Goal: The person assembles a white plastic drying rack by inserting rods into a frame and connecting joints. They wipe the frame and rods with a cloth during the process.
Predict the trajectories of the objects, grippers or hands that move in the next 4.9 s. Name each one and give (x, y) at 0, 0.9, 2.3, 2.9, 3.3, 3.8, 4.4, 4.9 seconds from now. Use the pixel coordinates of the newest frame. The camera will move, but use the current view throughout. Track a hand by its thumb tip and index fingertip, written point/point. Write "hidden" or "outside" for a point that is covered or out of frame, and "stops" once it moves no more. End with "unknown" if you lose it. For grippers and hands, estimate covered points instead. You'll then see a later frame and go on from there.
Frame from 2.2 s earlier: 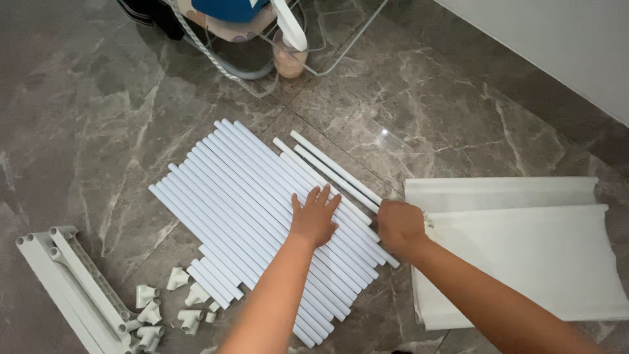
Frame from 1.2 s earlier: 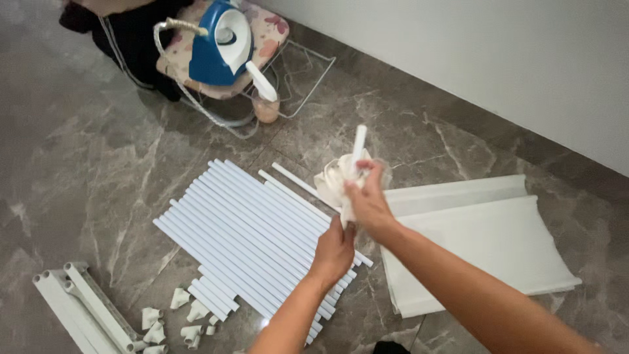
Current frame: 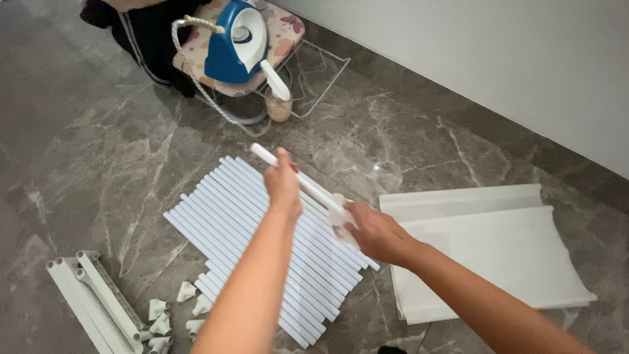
white wiping cloth: (342, 221) (380, 214) (360, 249) (359, 264) (337, 188) (366, 166) (333, 225) (351, 217)
short white rod: (307, 185) (337, 183) (328, 180) stops
short white rod: (314, 204) (314, 204) (314, 204) (302, 197) (356, 175) (370, 203) (304, 189) (329, 197)
left hand: (280, 149)/(294, 165) (312, 217)/(304, 214) (316, 223)/(320, 225) (308, 207)/(309, 209) (349, 223)/(346, 212) (358, 236)/(362, 241) (285, 170)/(294, 179) (326, 203)/(324, 198)
right hand: (347, 225)/(347, 206) (379, 221)/(383, 217) (356, 240)/(360, 235) (335, 249)/(339, 243) (347, 185)/(354, 178) (370, 166)/(371, 165) (337, 225)/(344, 221) (350, 226)/(351, 213)

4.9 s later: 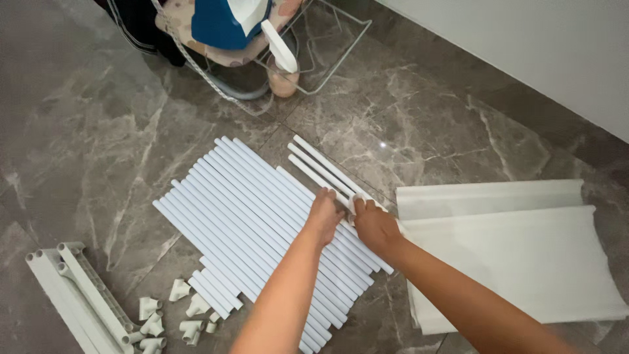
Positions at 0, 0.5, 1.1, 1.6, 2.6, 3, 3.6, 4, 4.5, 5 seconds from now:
white wiping cloth: (358, 207) (388, 191) (370, 208) (350, 222) (339, 186) (393, 134) (334, 215) (349, 230) (364, 211) (365, 206)
short white rod: (340, 174) (348, 168) (355, 162) stops
short white rod: (335, 181) (346, 175) (351, 167) stops
short white rod: (333, 192) (344, 185) (348, 173) stops
short white rod: (321, 206) (321, 206) (321, 206) (327, 209) (352, 180) (383, 203) (359, 239) (305, 186) (344, 177) (340, 178)
left hand: (331, 190)/(329, 184) (337, 190)/(338, 186) (338, 192)/(338, 186) (312, 219)/(311, 210) (349, 209)/(346, 206) (368, 234)/(371, 241) (321, 174)/(332, 179) (272, 157)/(273, 165) (334, 204)/(330, 197) (346, 186)/(351, 183)
right hand: (356, 217)/(359, 203) (392, 191)/(395, 182) (373, 212)/(375, 202) (357, 237)/(354, 215) (343, 191)/(344, 171) (389, 141)/(391, 127) (339, 229)/(329, 217) (358, 241)/(348, 229) (380, 225)/(366, 209) (379, 219)/(370, 206)

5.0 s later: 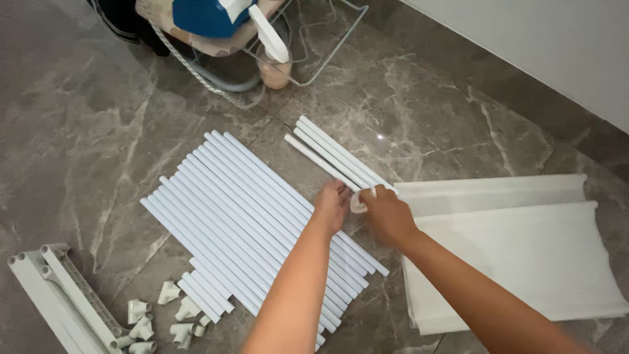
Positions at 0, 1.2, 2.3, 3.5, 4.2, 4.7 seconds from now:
white wiping cloth: (360, 202) (338, 224) hidden outside (323, 256) (369, 226)
long white rod: (306, 204) (293, 198) hidden outside (152, 250) (300, 189)
left hand: (339, 180)/(344, 176) (294, 203)/(297, 204) outside outside outside/(39, 248) (226, 218)/(226, 210)
right hand: (374, 215)/(364, 201) (335, 237)/(339, 221) unknown

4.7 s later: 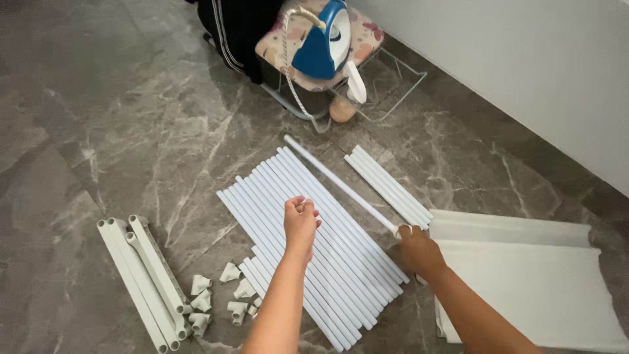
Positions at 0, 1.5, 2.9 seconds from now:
white wiping cloth: (403, 234) (406, 236) (350, 179)
long white rod: (346, 214) (346, 206) (346, 166)
left hand: (309, 201)/(305, 198) (318, 213)/(314, 210) (325, 244)/(338, 246)
right hand: (404, 246)/(404, 232) (371, 233)/(373, 224) (341, 148)/(347, 136)

